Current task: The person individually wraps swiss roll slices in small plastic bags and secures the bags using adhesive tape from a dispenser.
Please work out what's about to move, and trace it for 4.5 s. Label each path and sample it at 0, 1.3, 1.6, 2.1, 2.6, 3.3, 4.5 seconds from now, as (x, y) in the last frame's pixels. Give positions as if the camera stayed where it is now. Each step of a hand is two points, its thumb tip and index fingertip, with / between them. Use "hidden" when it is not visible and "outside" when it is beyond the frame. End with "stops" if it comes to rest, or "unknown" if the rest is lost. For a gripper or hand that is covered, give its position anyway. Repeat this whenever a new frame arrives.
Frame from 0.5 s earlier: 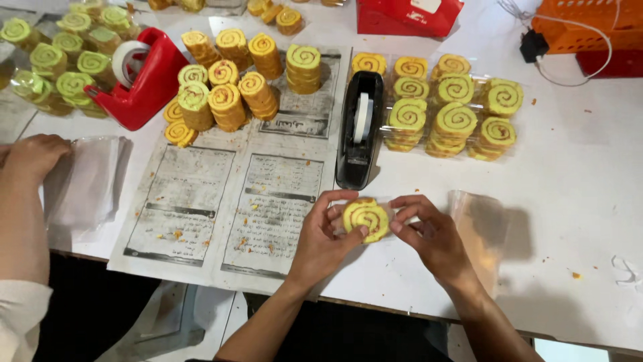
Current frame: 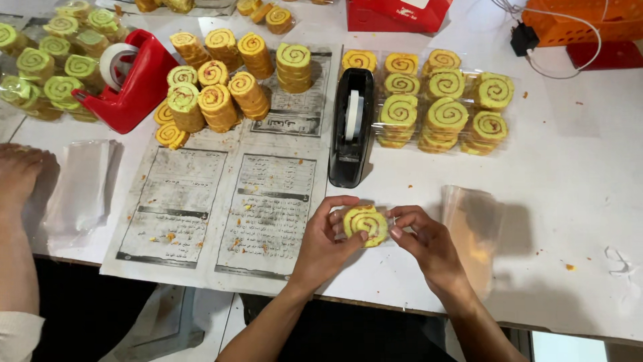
yellow swiss roll slice in clear plastic bag: (366, 225) (377, 223) (360, 223) (320, 223) (313, 235) (308, 224) (363, 213)
left hand: (368, 236)/(359, 198) (369, 232)/(356, 193) (359, 229)/(346, 199) (318, 231)/(306, 201) (307, 242)/(300, 209) (304, 231)/(289, 199) (359, 222)/(341, 190)
right hand: (390, 228)/(393, 233) (380, 228)/(384, 208) (364, 225)/(370, 203) (367, 153)/(366, 155) (361, 138)/(366, 146) (332, 233)/(332, 237) (372, 234)/(380, 234)

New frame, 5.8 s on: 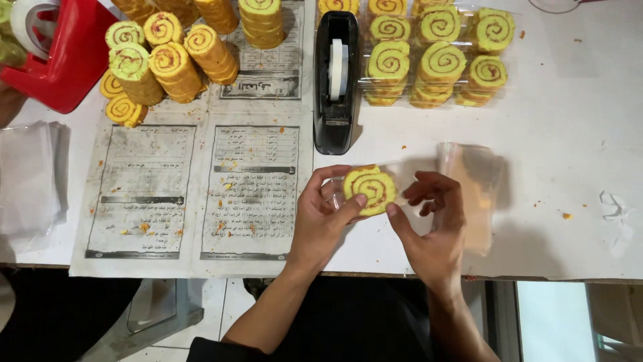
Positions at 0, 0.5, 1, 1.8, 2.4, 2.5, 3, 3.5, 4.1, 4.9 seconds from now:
yellow swiss roll slice in clear plastic bag: (370, 190) (378, 190) (379, 188) (379, 186) (377, 181) (376, 181) (376, 180) (363, 178) (357, 192) (346, 208)
left hand: (367, 200)/(351, 167) (376, 200)/(359, 165) (378, 201)/(360, 165) (378, 196)/(362, 163) (376, 192)/(359, 167) (376, 191)/(359, 167) (378, 194)/(356, 169) (370, 191)/(346, 167) (356, 205)/(338, 177) (349, 226)/(327, 180)
right hand: (386, 204)/(421, 176) (409, 203)/(430, 182) (410, 199)/(434, 182) (416, 195)/(437, 175) (387, 203)/(390, 201) (386, 201)/(390, 200) (379, 196)/(390, 198) (371, 190)/(383, 190) (361, 204)/(387, 151) (351, 217)/(360, 182)

